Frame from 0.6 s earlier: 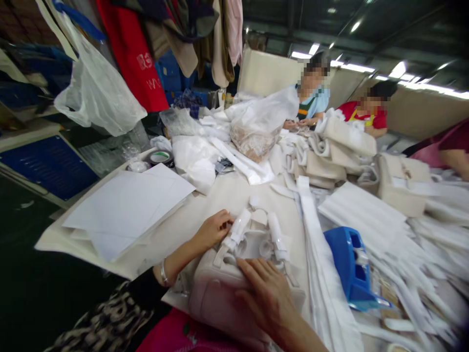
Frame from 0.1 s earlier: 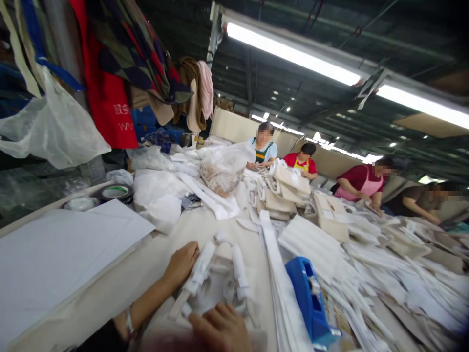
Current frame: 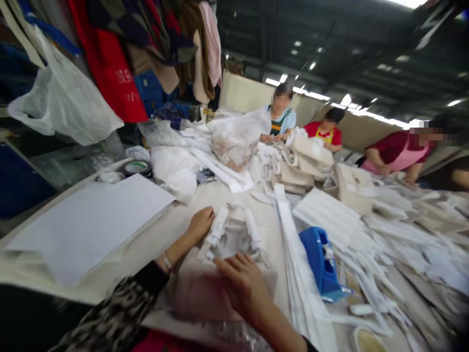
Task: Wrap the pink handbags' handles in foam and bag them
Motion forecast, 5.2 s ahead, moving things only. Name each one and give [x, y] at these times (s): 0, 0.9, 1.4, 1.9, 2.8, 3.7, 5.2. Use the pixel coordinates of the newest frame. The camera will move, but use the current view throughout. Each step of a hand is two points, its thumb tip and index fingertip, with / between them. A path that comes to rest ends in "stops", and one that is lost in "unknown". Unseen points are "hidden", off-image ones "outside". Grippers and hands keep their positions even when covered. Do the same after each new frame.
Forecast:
pale pink handbag with wrapped straps: [220, 279] [227, 280] [214, 285] [208, 285] [202, 286] [209, 291] [211, 288]
left hand: [217, 219]/[215, 223] [212, 274]/[213, 246] [211, 279]/[207, 244] [204, 287]/[194, 262] [192, 249]/[193, 250] [205, 237]/[199, 239] [208, 263]/[206, 246]
right hand: [221, 284]/[213, 267] [263, 265]/[270, 251] [226, 258]/[219, 260] [208, 253]/[213, 265] [207, 284]/[205, 275] [204, 281]/[208, 278] [199, 280]/[196, 285]

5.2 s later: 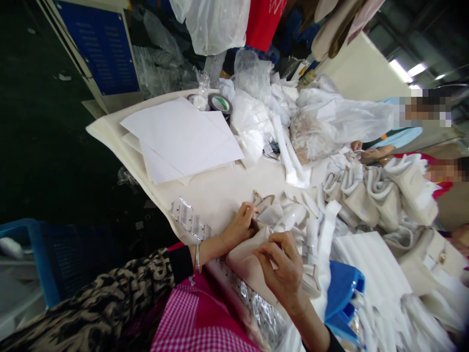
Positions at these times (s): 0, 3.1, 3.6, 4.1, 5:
pale pink handbag with wrapped straps: [262, 256] [304, 278] [315, 281] [298, 268] [302, 279]
right hand: [263, 247]/[261, 251] [304, 318]/[303, 297] [317, 304]/[319, 290] [311, 295]/[313, 290] [296, 285]/[303, 281]

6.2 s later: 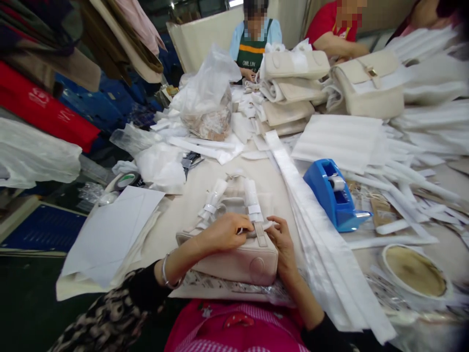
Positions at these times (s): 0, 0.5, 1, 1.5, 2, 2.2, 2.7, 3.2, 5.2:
pale pink handbag with wrapped straps: [231, 252] [232, 253] [224, 249] [222, 247] [226, 246] [228, 247] [224, 246] [226, 242] [243, 245]
left hand: [246, 235]/[254, 241] [237, 257]/[246, 247] [199, 251]/[201, 216] [195, 242]/[194, 228] [207, 226]/[203, 227] [209, 225]/[202, 226] [209, 224]/[204, 223] [216, 232]/[225, 222] [233, 238]/[239, 225]
right hand: [265, 234]/[260, 232] [267, 234]/[267, 231] [253, 257]/[265, 231] [255, 249]/[269, 227] [256, 232]/[264, 223] [255, 228]/[263, 222] [225, 219]/[224, 209] [221, 198]/[218, 196] [260, 225]/[264, 238]

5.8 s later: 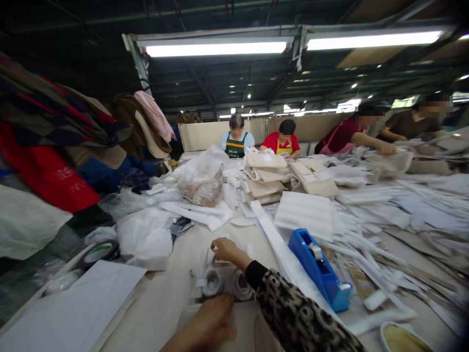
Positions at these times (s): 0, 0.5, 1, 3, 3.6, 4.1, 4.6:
pale pink handbag with wrapped straps: [234, 323] [236, 319] [237, 315] [233, 305] [232, 313] [231, 319] [230, 324]
right hand: [216, 257]/[211, 251] [282, 225]/[279, 217] [388, 241]/[387, 240] unknown

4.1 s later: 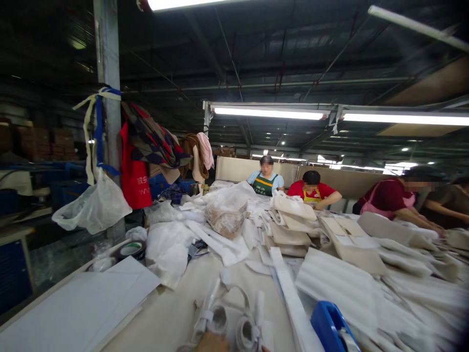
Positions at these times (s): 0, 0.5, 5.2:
pale pink handbag with wrapped straps: outside outside [230, 347]

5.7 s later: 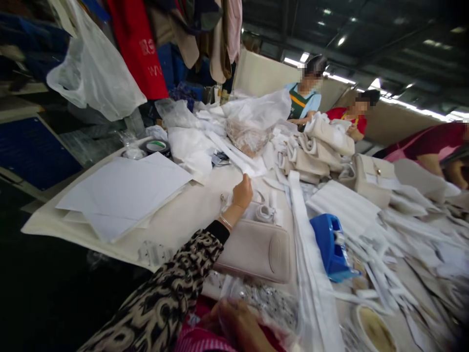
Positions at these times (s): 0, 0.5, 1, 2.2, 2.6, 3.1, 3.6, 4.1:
translucent wrapping strip: hidden [238, 303] [252, 199] [248, 247] [246, 252] [246, 261] [248, 262] [250, 264]
left hand: [250, 182]/[249, 180] [250, 180]/[252, 185] [242, 175]/[253, 184] [270, 197]/[263, 200] [271, 199]/[262, 200] [271, 200]/[264, 202] [266, 208]/[267, 211] [251, 242]/[260, 235]

